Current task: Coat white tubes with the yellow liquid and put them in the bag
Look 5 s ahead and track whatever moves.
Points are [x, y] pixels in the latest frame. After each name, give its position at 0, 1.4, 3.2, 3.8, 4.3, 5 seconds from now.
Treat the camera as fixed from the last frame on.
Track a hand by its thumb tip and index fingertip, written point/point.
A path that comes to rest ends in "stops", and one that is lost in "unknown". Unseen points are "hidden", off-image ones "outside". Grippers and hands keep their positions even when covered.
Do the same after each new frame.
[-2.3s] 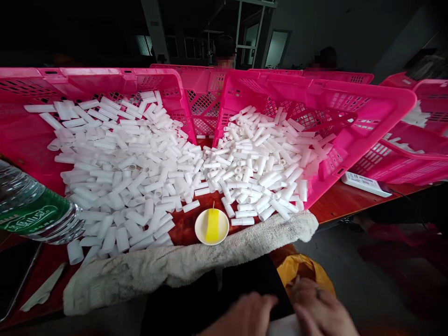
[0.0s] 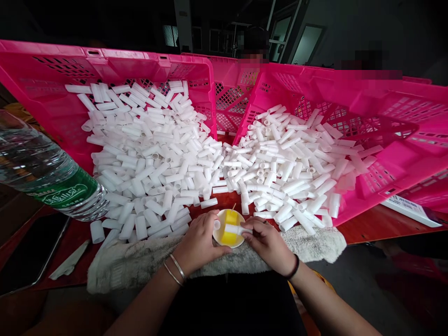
narrow white tube: [238, 230] [257, 260] [354, 328] hidden hidden hidden
wide white tube sleeve: [216, 226] [235, 264] [345, 329] hidden hidden hidden
narrow white tube: hidden hidden hidden [255, 222] [239, 222] [237, 228]
wide white tube sleeve: hidden hidden [169, 201] [182, 220] [195, 238] [219, 226]
left hand: [229, 253]/[222, 220] [242, 271]/[243, 265] [178, 208]/[169, 201] [175, 199]/[163, 191] [193, 239]/[200, 235] [229, 250]/[224, 219]
right hand: [245, 234]/[239, 228] [266, 250]/[258, 256] [350, 295]/[345, 297] [257, 230]/[257, 224] [244, 225]/[240, 218] [246, 232]/[238, 230]

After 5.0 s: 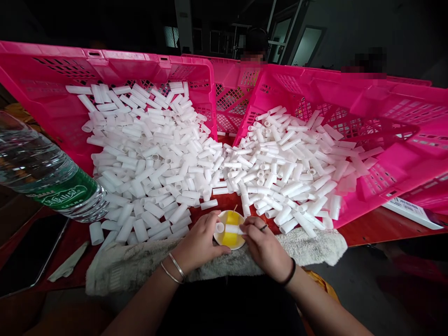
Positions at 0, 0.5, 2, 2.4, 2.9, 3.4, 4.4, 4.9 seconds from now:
narrow white tube: [257, 225] [257, 225] [257, 225] [255, 220] [240, 224] [238, 232] [260, 261] [275, 303]
wide white tube sleeve: hidden hidden hidden [190, 226] [216, 231] [216, 231] [233, 262] [267, 313]
left hand: [229, 252]/[224, 220] [222, 238]/[218, 223] [183, 210]/[175, 199] [195, 226]/[196, 219] [226, 250]/[221, 224] [227, 250]/[223, 224] [231, 270]/[238, 254] [280, 321]/[268, 330]
right hand: [246, 234]/[239, 232] [246, 247]/[238, 244] [307, 257]/[303, 257] [258, 228]/[255, 214] [245, 228]/[239, 221] [246, 235]/[242, 228] [269, 277]/[258, 257] [280, 290]/[281, 306]

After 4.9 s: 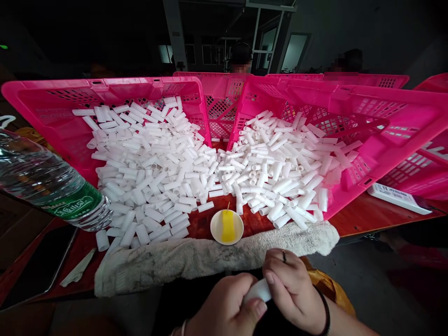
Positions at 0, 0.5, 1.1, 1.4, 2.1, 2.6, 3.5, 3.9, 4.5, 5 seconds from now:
narrow white tube: hidden hidden [234, 215] [234, 219] [232, 231] [236, 235] hidden hidden hidden hidden
wide white tube sleeve: hidden hidden [195, 225] [206, 233] [212, 227] [221, 236] hidden hidden hidden hidden
narrow white tube: hidden hidden hidden hidden hidden hidden hidden [252, 223] [233, 220] [232, 229]
wide white tube sleeve: hidden hidden hidden hidden hidden hidden hidden [191, 223] [213, 230] [212, 228]
left hand: [266, 300]/[258, 311] [183, 229]/[180, 225] [195, 228]/[199, 218] [211, 239]/[212, 232] [224, 249]/[216, 226] [215, 242]/[222, 231] [187, 223]/[186, 219] [195, 226]/[195, 218] [226, 251]/[218, 226] [225, 248]/[217, 217]
right hand: [263, 272]/[266, 287] [308, 238]/[305, 234] [243, 222]/[233, 209] [240, 221]/[234, 220] [240, 237]/[234, 235] [237, 234]/[235, 231] [309, 226]/[312, 225] [258, 227]/[258, 221] [239, 224]/[233, 216] [241, 234]/[235, 232]

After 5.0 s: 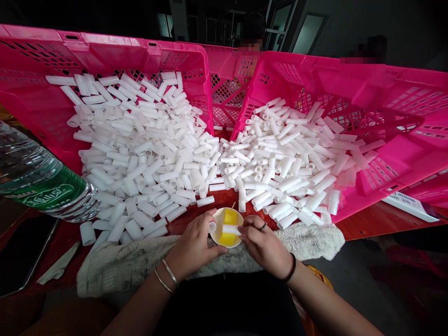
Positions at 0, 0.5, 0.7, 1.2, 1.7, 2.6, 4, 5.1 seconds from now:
narrow white tube: [234, 230] [233, 235] [241, 229] [250, 253] [302, 329] hidden hidden hidden
wide white tube sleeve: [211, 227] [212, 226] [201, 221] [232, 257] [291, 333] hidden hidden hidden
narrow white tube: hidden hidden hidden hidden hidden [244, 222] [234, 234] [256, 267]
wide white tube sleeve: hidden hidden hidden hidden hidden [190, 215] [212, 223] [242, 274]
left hand: [225, 250]/[218, 215] [224, 252]/[218, 217] [210, 230]/[210, 217] [239, 263]/[239, 263] outside [190, 218]/[192, 209] [223, 249]/[218, 215] [251, 276]/[246, 289]
right hand: [244, 236]/[237, 233] [246, 246]/[237, 247] [249, 236]/[247, 230] [252, 248]/[252, 252] [310, 307]/[317, 334] [258, 228]/[250, 213] [243, 238]/[240, 231] [261, 251]/[264, 266]

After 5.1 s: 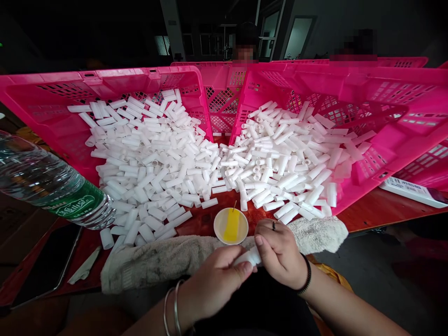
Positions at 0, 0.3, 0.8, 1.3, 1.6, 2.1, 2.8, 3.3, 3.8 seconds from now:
narrow white tube: [255, 255] [292, 284] hidden hidden hidden hidden hidden hidden hidden
wide white tube sleeve: [242, 261] [282, 288] hidden hidden hidden hidden hidden hidden hidden
narrow white tube: hidden hidden hidden [243, 215] [237, 218] [238, 224] [234, 238] [244, 231] [253, 241]
wide white tube sleeve: hidden hidden hidden [190, 215] [203, 224] [218, 223] [217, 223] [228, 233] [239, 245]
left hand: [250, 263]/[248, 275] [290, 307]/[283, 294] [188, 219]/[188, 215] [189, 218]/[190, 213] [205, 228]/[206, 220] [227, 248]/[222, 213] [229, 251]/[222, 216] [223, 238]/[228, 227] [238, 253]/[242, 243]
right hand: [257, 239]/[262, 254] [293, 263]/[298, 288] [299, 219]/[293, 222] [246, 221]/[242, 213] [245, 224]/[236, 216] [244, 228]/[237, 220] [242, 244]/[235, 246] [243, 234]/[242, 229] [256, 235]/[259, 245]

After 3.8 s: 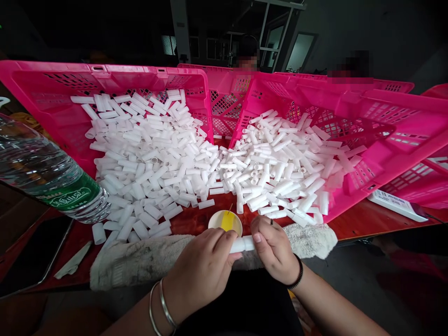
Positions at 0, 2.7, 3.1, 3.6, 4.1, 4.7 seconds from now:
wide white tube sleeve: hidden hidden [182, 208] [201, 224] [192, 234] [214, 228]
left hand: [234, 254]/[237, 243] [208, 234]/[210, 226] [183, 211]/[181, 208] [206, 227]/[207, 224] [187, 236]/[195, 229] [223, 251]/[217, 217]

